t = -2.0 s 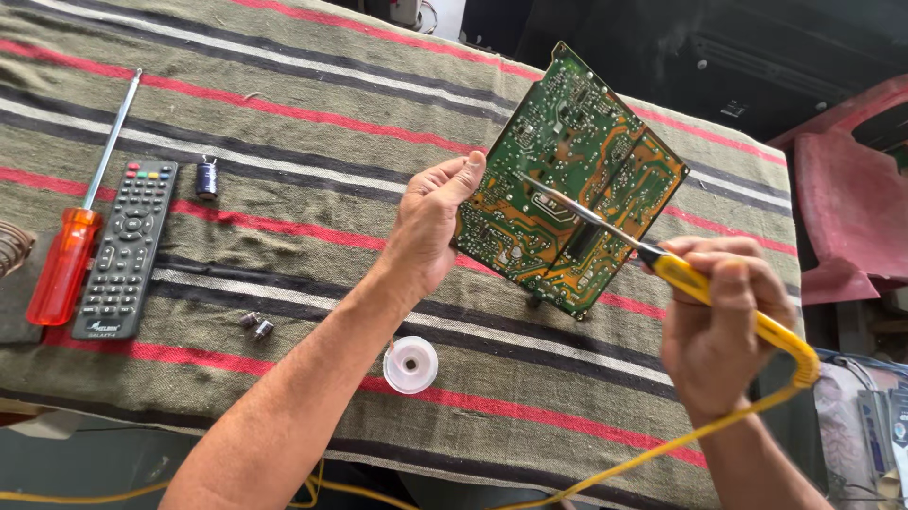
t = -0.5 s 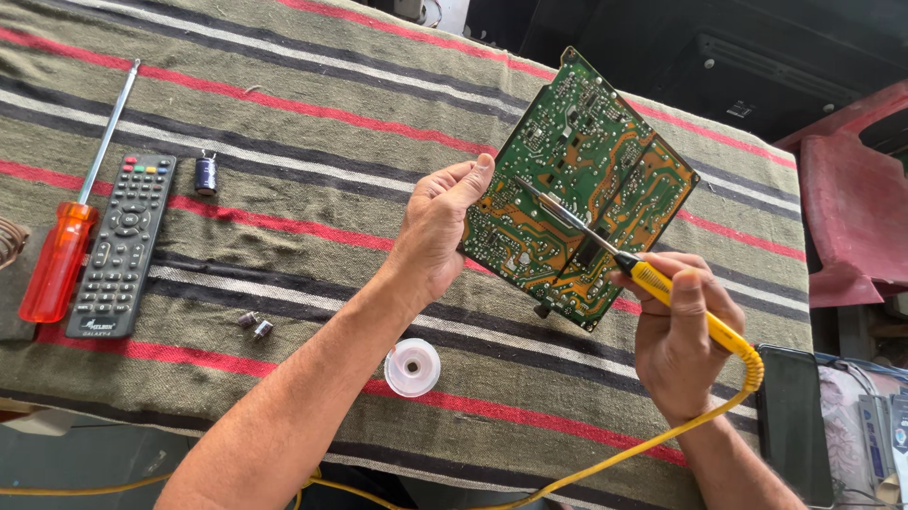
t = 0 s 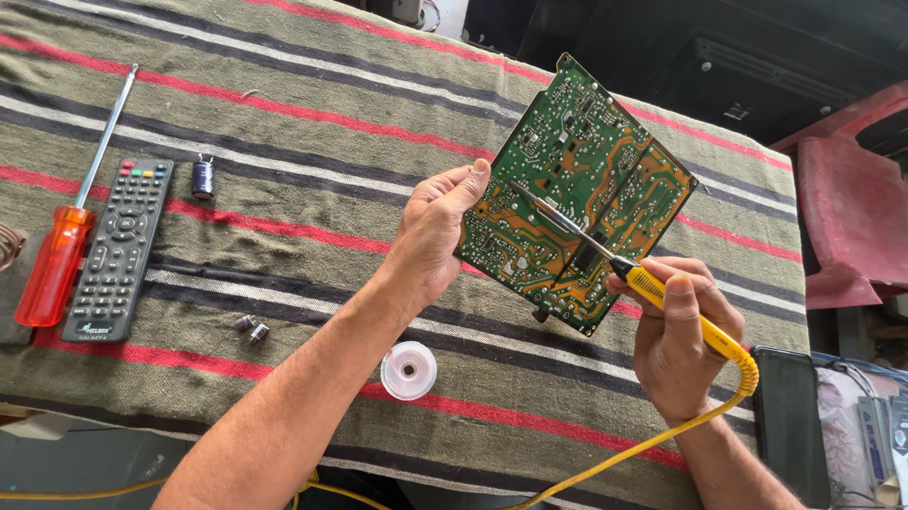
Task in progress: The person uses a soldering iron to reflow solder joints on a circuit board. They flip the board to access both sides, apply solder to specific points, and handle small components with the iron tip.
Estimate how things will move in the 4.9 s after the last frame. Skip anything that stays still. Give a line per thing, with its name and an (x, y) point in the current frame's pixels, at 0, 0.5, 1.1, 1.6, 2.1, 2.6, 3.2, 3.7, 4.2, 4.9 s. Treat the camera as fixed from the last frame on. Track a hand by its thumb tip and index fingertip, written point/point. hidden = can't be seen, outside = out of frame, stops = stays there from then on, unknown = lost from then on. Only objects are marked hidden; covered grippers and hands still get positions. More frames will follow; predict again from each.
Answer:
green and brown circuit board: (576, 195) (581, 216) (575, 215) (562, 207) (565, 168) (556, 200) (616, 214) (628, 242) (625, 241) (640, 231)
yellow soldering iron: (640, 279) (649, 292) (642, 286) (675, 269) (788, 187) (785, 205) (822, 171) (778, 179) (786, 183) (777, 171)
left hand: (480, 161)/(507, 180) (484, 181)/(512, 196) (478, 179)/(504, 195) (470, 169)/(496, 187) (467, 118)/(489, 127) (441, 201)/(467, 200) (498, 253)/(522, 227) (543, 267)/(564, 244) (529, 242)/(546, 223) (591, 283)/(592, 264)
right hand: (689, 280)/(649, 274) (705, 291)/(660, 286) (693, 283)/(646, 279) (739, 268)/(683, 262) (814, 218)/(818, 172) (815, 239)/(839, 180) (803, 202)/(808, 169) (770, 195)/(764, 175) (762, 197)/(768, 189) (753, 195)/(753, 181)

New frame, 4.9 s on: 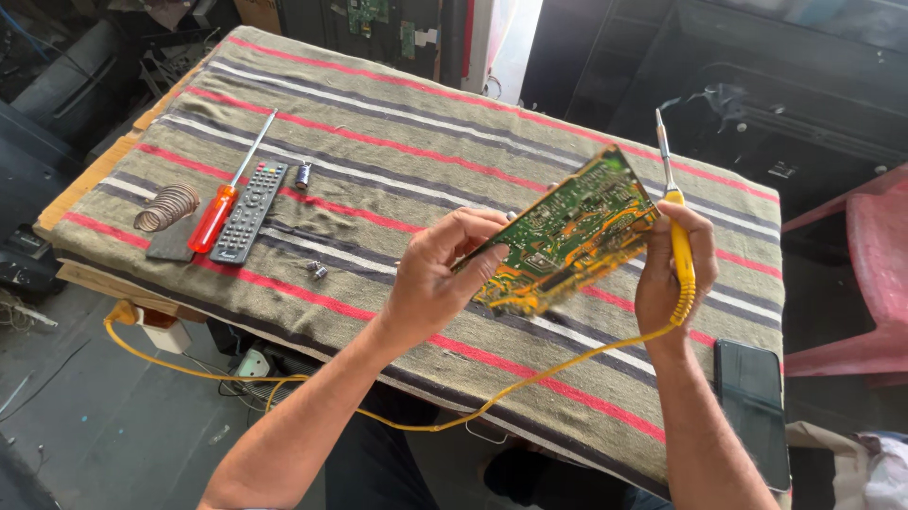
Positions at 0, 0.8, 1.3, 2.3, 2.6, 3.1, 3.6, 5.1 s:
green and brown circuit board: (560, 234) (536, 236) (544, 232) (546, 243) (539, 251) stops
yellow soldering iron: (675, 203) (653, 214) (661, 215) (660, 214) (645, 222) (615, 223) (599, 228) (653, 256)
small dark capacitor: (321, 273) (321, 273) (321, 273) hidden hidden hidden hidden (525, 187)
left hand: (503, 253)/(504, 241) (536, 314)/(542, 294) (549, 332)/(563, 296) (362, 272)/(357, 265) (520, 248)/(530, 246) (554, 226)/(561, 223) (565, 251)/(576, 235) (517, 207)/(524, 189)
right hand: (659, 219)/(660, 209) (638, 241)/(648, 215) (652, 236)/(661, 223) (654, 239)/(654, 217) (638, 239)/(635, 218) (594, 242)/(595, 231) (578, 249)/(584, 240) (695, 241)/(652, 242)

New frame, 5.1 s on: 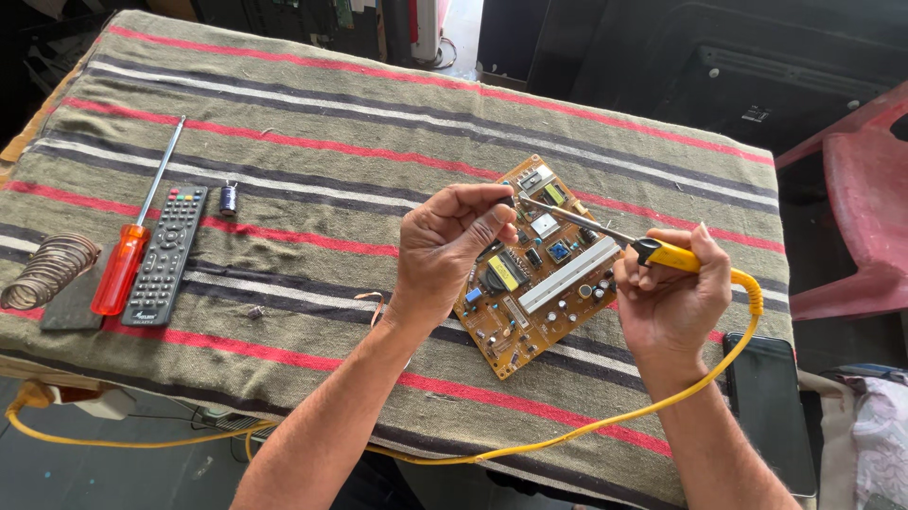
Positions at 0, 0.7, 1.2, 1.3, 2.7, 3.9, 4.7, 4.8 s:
yellow soldering iron: (660, 254) (659, 254) (659, 254) (659, 255) (699, 235) (693, 230) (648, 221) (663, 226)
small dark capacitor: (508, 201) (509, 202) (507, 200) (507, 201) hidden hidden hidden (552, 336)
left hand: (499, 219)/(505, 196) (501, 222)/(507, 199) (498, 219)/(502, 196) (497, 219)/(503, 195) (556, 328)/(559, 320) (548, 344)/(551, 330) stops
right hand: (708, 232)/(659, 238) (704, 234)/(657, 238) (702, 234)/(655, 238) (703, 234)/(655, 240) (760, 227)/(697, 225) (761, 245)/(694, 253) (622, 225)/(625, 215) (640, 222)/(639, 215)

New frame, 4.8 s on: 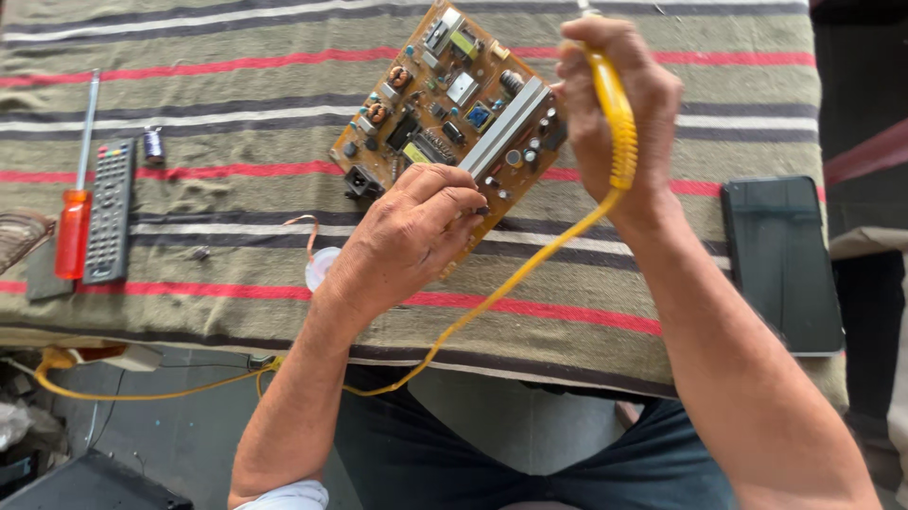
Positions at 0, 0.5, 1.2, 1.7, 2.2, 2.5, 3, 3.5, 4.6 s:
green and brown circuit board: (451, 130) (425, 112) (429, 100) (429, 99) (432, 102) (430, 100) (429, 102) (428, 101) (422, 97)
yellow soldering iron: (596, 45) (562, 14) (570, 14) (568, 11) (566, 11) (563, 9) (562, 8) (561, 9) (561, 17)
small dark capacitor: (481, 211) (443, 198) hidden hidden hidden hidden hidden hidden hidden
left hand: (479, 225)/(480, 200) (446, 212)/(438, 190) (464, 196)/(466, 167) (461, 195)/(461, 169) (448, 206)/(461, 175) (441, 210)/(457, 176) (438, 209)/(458, 175) (438, 205)/(461, 174) (454, 199)/(464, 180)
right hand: (565, 48)/(565, 39) (544, 88)/(548, 37) (545, 71)/(559, 26) (539, 73)/(556, 27) (537, 76)/(552, 32) (534, 77)/(547, 32) (532, 76)/(546, 28) (526, 76)/(544, 32) (530, 76)/(540, 43)

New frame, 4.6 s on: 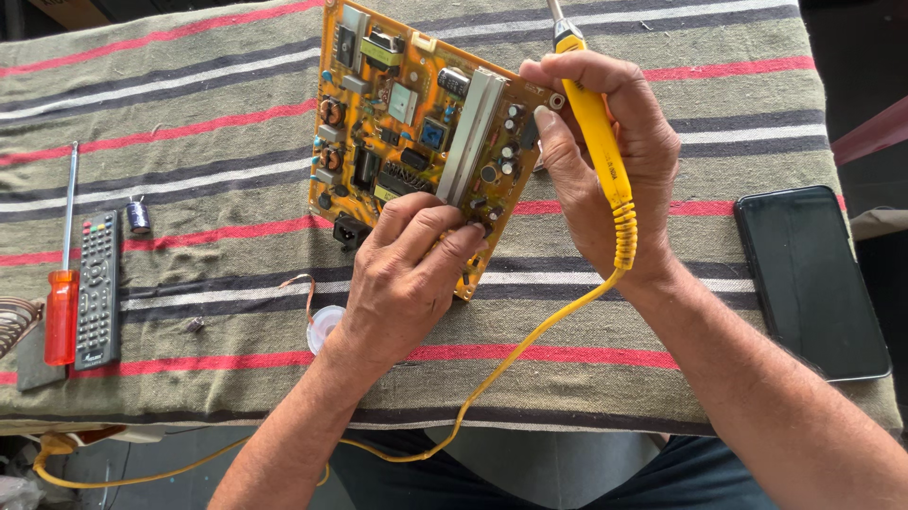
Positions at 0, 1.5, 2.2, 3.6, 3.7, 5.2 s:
green and brown circuit board: (426, 146) (430, 142) (420, 137) (382, 119) (379, 120) (390, 131)
yellow soldering iron: (573, 54) (583, 58) (577, 41) (728, 168) (725, 172) (715, 166)
left hand: (469, 248)/(479, 229) (475, 245)/(466, 201) (445, 201)/(426, 155) (271, 91)/(301, 83) (267, 96)/(297, 87) (285, 110)/(315, 97)
right hand: (542, 115)/(553, 83) (554, 96)/(559, 62) (558, 90)/(550, 44) (810, 141)/(736, 151) (803, 144)/(733, 156) (782, 135)/(728, 148)

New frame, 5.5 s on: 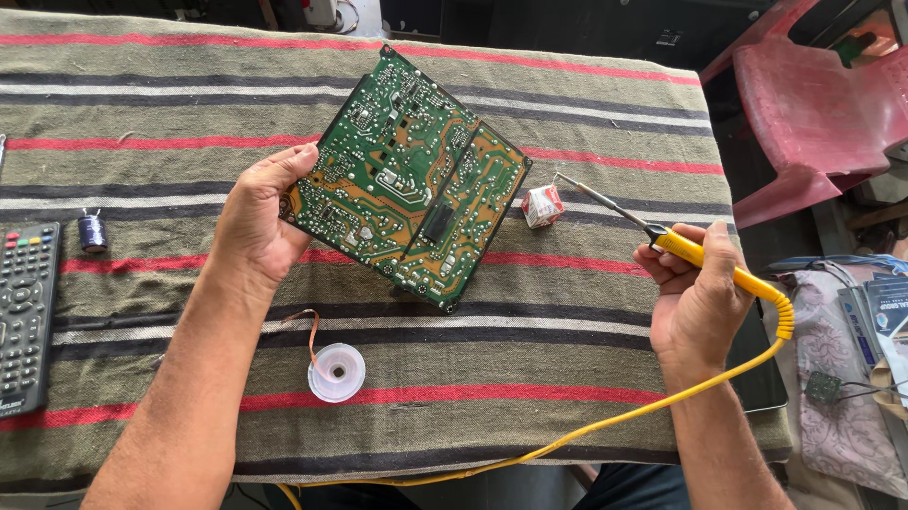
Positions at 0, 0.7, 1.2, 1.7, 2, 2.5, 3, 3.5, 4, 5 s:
green and brown circuit board: (406, 180) (420, 181) (425, 181) stops
yellow soldering iron: (675, 244) (613, 204) (515, 169) (513, 170) (512, 173) (509, 178) (512, 180) (513, 188) (516, 184) (519, 179)
left hand: (307, 147)/(333, 140) (321, 143)/(345, 140) (329, 147)/(347, 145) (329, 147)/(348, 147) (330, 148)/(353, 146) stops
right hand: (724, 229)/(684, 232) (665, 198)/(618, 198) (547, 161)/(519, 157) (543, 160)/(521, 159) (542, 169)/(522, 164) (530, 177)/(514, 165) (536, 178)/(518, 163) (531, 187)/(512, 173) (537, 179)/(512, 169) (543, 171)/(513, 168)

